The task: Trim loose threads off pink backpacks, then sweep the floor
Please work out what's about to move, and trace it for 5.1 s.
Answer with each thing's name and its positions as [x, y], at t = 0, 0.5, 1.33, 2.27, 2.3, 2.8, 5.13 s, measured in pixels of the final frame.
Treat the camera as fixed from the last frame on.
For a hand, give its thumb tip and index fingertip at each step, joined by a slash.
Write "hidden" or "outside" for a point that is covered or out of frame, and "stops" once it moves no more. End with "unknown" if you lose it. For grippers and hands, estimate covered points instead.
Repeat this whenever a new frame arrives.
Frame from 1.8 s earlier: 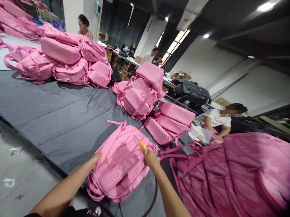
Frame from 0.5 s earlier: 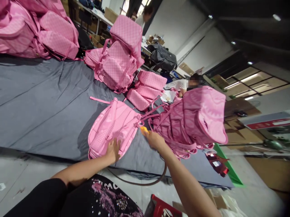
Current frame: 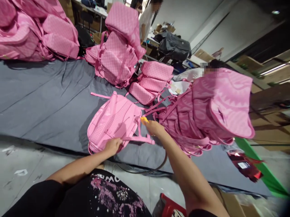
pink patterned backpack: [113, 125] [114, 126] [115, 125] [112, 124] [113, 125] [115, 123] [110, 117]
yellow air blow gun with hose: [143, 129] [144, 135] [126, 162] [113, 156] [115, 157] [120, 157] [106, 165]
left hand: [120, 142]/[121, 142] [113, 135]/[113, 132] [100, 125]/[100, 124] [101, 123]/[107, 129] [101, 123]/[107, 129] [102, 123]/[109, 131] [98, 139]/[100, 134]

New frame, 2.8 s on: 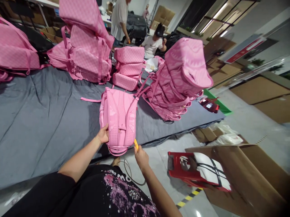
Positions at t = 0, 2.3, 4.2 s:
pink patterned backpack: [119, 119] [114, 116] [117, 125]
yellow air blow gun with hose: [136, 144] [130, 157] [131, 142]
left hand: [107, 125]/[117, 128] [115, 140]/[113, 135] [121, 116]/[115, 119]
right hand: [135, 148]/[138, 150] [129, 160]/[127, 162] [127, 141]/[128, 143]

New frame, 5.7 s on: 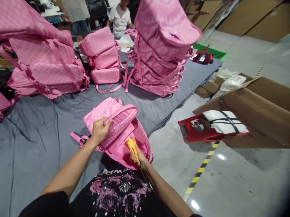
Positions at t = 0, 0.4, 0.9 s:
yellow air blow gun with hose: [131, 146] [131, 144] [146, 148]
left hand: [111, 121]/[107, 127] [118, 119]/[115, 124] [118, 119]/[114, 125]
right hand: [137, 143]/[133, 153] [133, 141]/[133, 152] [148, 145]/[157, 152]

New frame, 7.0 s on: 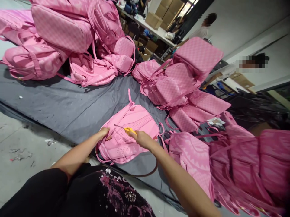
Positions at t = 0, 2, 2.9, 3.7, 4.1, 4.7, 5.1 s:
yellow air blow gun with hose: [130, 131] [137, 129] hidden [158, 152] [156, 149] [155, 151] [163, 148]
pink patterned backpack: [128, 134] [130, 133] [130, 136] [138, 135] [141, 136] [144, 135] [146, 141]
left hand: [109, 127]/[111, 132] [110, 129]/[112, 135] [120, 139]/[118, 130] [141, 124]/[141, 120] [142, 125]/[141, 125] [145, 128]/[144, 129] [149, 136]/[148, 137]

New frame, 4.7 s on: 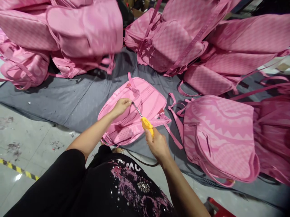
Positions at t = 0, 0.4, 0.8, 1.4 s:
yellow air blow gun with hose: [147, 125] [153, 120] [146, 116] [143, 117]
left hand: [132, 103]/[132, 105] [135, 110]/[134, 111] [136, 113]/[136, 115] [136, 115]/[137, 117]
right hand: [146, 130]/[146, 132] [144, 118]/[147, 115] [139, 114]/[144, 112] [141, 115]/[144, 113]

